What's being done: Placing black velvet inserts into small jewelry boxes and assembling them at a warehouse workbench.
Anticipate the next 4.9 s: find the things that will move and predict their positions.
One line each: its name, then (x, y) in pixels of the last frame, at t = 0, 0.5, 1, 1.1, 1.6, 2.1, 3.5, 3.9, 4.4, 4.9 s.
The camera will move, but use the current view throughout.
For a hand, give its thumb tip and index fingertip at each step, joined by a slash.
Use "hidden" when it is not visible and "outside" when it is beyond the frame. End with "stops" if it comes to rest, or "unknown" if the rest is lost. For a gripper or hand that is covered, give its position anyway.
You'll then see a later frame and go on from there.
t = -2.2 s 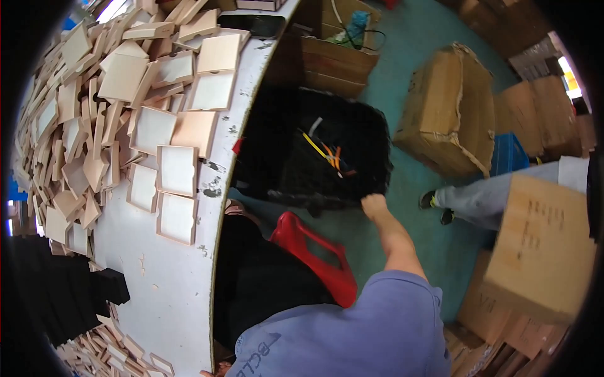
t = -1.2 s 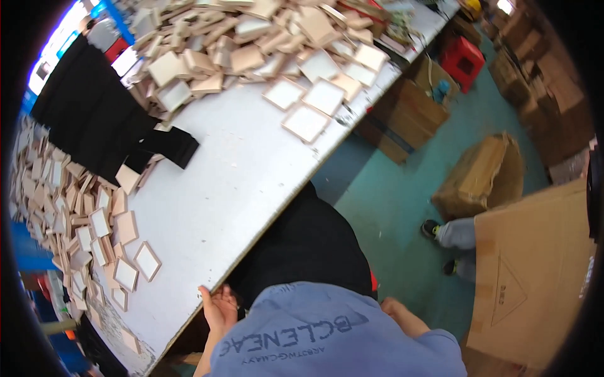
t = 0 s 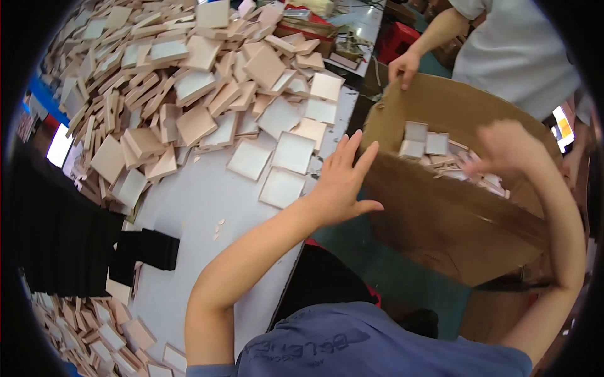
large cardboard carton: (453, 179) (425, 189) (419, 189) (417, 191) (404, 173) stops
bunch of pink box lids: (226, 90) (226, 90) (226, 90) (226, 90) (226, 90) (226, 90) (267, 125) (301, 129) (305, 139) (277, 111)
left hand: (377, 204)/(375, 148) (348, 227)/(347, 219) (356, 220)/(356, 217) (353, 218)/(352, 215) (316, 240)/(319, 229) (257, 196)/(225, 146) (195, 134)/(173, 136) (242, 148)/(221, 139) (255, 162)/(231, 138) (208, 159)/(194, 130)
right hand: (467, 173)/(496, 152) (431, 246)/(431, 242) (408, 243)/(407, 238) (403, 236)/(402, 232) (378, 199)/(383, 185) (300, 109)/(286, 76) (291, 60)/(276, 57) (338, 93)/(323, 83) (359, 70)/(366, 73) (298, 67)/(307, 69)

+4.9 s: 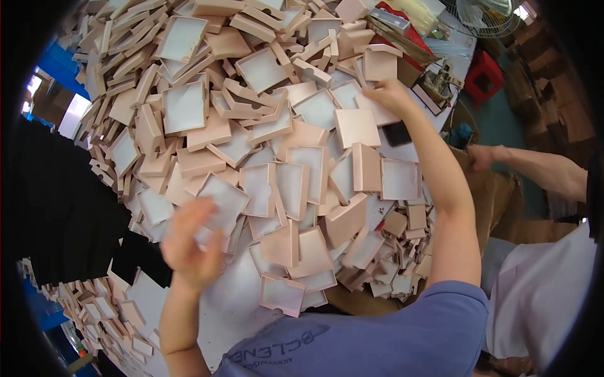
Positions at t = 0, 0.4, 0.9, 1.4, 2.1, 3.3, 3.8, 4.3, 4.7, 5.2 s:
bunch of pink box lids: (316, 193) (281, 197) (338, 231) (329, 258) hidden hidden hidden hidden hidden hidden
bunch of pink box lids: hidden hidden (217, 90) (217, 90) (202, 104) (425, 224) (392, 257) (392, 257) hidden hidden
bunch of pink box lids: hidden hidden hidden hidden hidden hidden (204, 99) (204, 99) (196, 90) (304, 192)
left hand: (221, 231)/(207, 201) (173, 176)/(152, 160) (326, 220)/(300, 182) (301, 220)/(310, 187) (122, 123)/(131, 136) (413, 251)/(415, 220) (237, 291)/(192, 266) (150, 119)/(121, 108) (155, 110)/(145, 109) (287, 157)/(275, 131)
right hand: (365, 90)/(374, 92) (334, 96)/(346, 77) (400, 200)/(393, 183) (339, 80)/(335, 51) (272, 19)/(274, 16) (470, 214)/(465, 207) (362, 102)/(374, 77) (338, 3)/outside (234, 37)/(244, 50) (299, 142)/(293, 132)

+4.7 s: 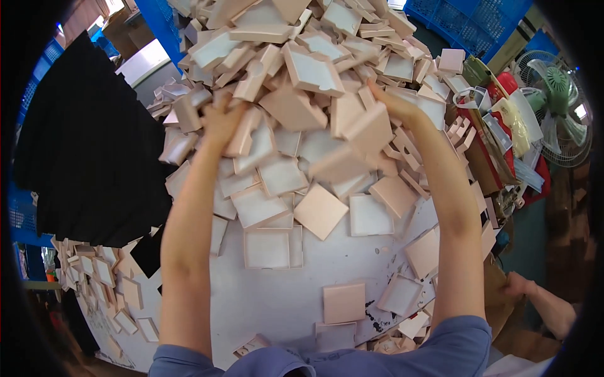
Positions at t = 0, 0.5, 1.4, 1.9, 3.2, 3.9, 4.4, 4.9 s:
bunch of pink box lids: (307, 113) (379, 269) (424, 334) hidden hidden hidden hidden hidden
bunch of pink box lids: hidden hidden (273, 127) (268, 132) (448, 331) (445, 361) stops
bunch of pink box lids: hidden hidden hidden hidden (452, 221) (452, 221) (452, 221) (397, 238)
left hand: (244, 105)/(231, 95) (372, 227)/(368, 195) (224, 135)/(201, 106) (208, 95)/(206, 97) (450, 347)/(470, 322) (364, 350)/(387, 314) (417, 363)/(452, 337) (364, 242)/(357, 199)
right hand: (362, 76)/(359, 91) (400, 228)/(388, 207) (430, 150)/(439, 118) (306, 92)/(318, 74) (490, 323)/(491, 304) (468, 313)/(473, 300) (475, 270)/(489, 253) (417, 235)/(428, 213)

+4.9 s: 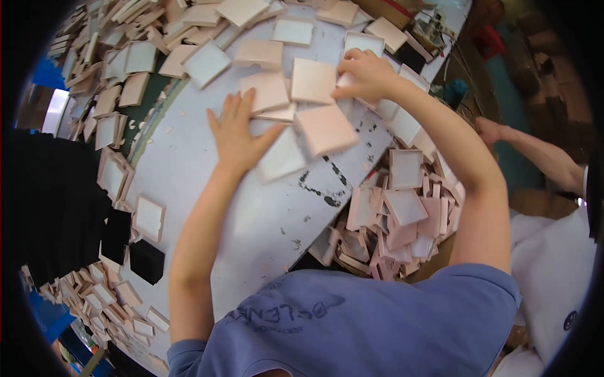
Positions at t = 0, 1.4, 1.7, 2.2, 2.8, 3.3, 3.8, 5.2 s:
bunch of pink box lids: (302, 104) (338, 119) (435, 205) hidden hidden hidden hidden hidden
bunch of pink box lids: hidden hidden hidden (237, 6) (293, 80) (452, 209) (430, 231) hidden
left hand: (279, 127)/(250, 91) (319, 135)/(297, 99) (426, 248)/(429, 205) (212, 70)/(179, 40) (305, 108)/(282, 75) (442, 263)/(453, 237) (315, 217)/(325, 198) (254, 235)/(238, 210)
right hand: (338, 98)/(344, 75) (341, 139)/(323, 106) (441, 214)/(435, 192) (312, 2)/outside (361, 78)/(347, 63) (480, 198)/(477, 186) (378, 88)/(383, 68) (319, 50)/(337, 12)

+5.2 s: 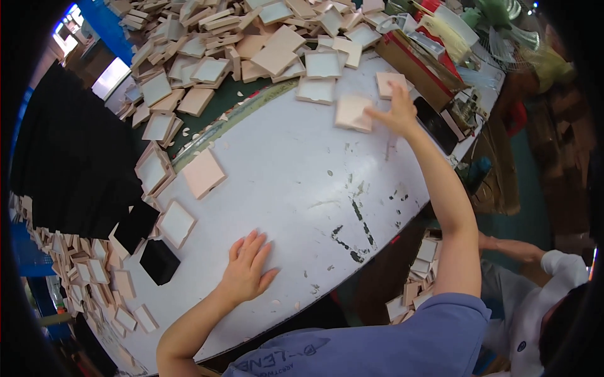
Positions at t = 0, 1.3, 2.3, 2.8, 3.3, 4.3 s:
pink jewelry box base: (146, 319) (146, 319) (146, 319) (146, 319) (146, 319) (178, 328)
left hand: (273, 272)/(267, 245) (212, 331)/(220, 317) (214, 319)/(215, 301) (227, 341)/(237, 331) (217, 334)/(219, 314) (199, 332)/(185, 329)
right hand: (369, 118)/(391, 84) (157, 120)/(142, 100) (148, 122)/(140, 110) (157, 120)/(156, 112) (184, 174)/(180, 169) (173, 259)/(169, 253)

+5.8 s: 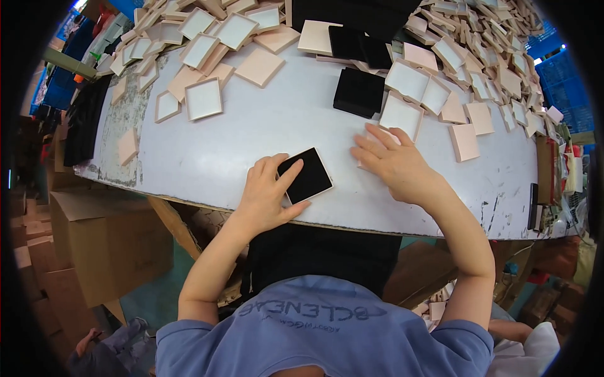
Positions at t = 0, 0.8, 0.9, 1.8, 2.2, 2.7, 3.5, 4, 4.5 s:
pink jewelry box base: (305, 176) (309, 177) (309, 176) (209, 243) hidden hidden hidden hidden hidden
pink jewelry box lid: (372, 162) (313, 176) (314, 175) (204, 239) hidden hidden hidden hidden hidden
pink jewelry box base: (204, 99) (204, 99) (204, 99) (204, 99) (205, 99) (324, 178) (327, 176) (333, 191) (325, 189)
black velvet insert: (360, 91) (360, 91) (360, 91) (347, 87) (344, 83) (404, 79) (327, 176) (333, 198) hidden
pink jewelry box lid: (401, 117) (401, 117) (401, 117) (401, 117) (401, 117) (401, 117) (399, 125) (336, 164) (309, 183)
left hand: (301, 204)/(301, 161) (308, 200)/(282, 146) (308, 200)/(285, 147) (217, 252)/(184, 234) (187, 126)/(186, 110) (297, 196)/(292, 187) (318, 200)/(327, 160) (319, 204)/(305, 151) (301, 202)/(294, 150)
right hand: (380, 173)/(362, 147) (326, 197)/(312, 146) (322, 202)/(310, 152) (341, 115)/(347, 88) (330, 102)/(333, 92) (416, 107)/(415, 101) (400, 146)/(407, 141) (343, 139)/(347, 139) (321, 210)/(321, 153)

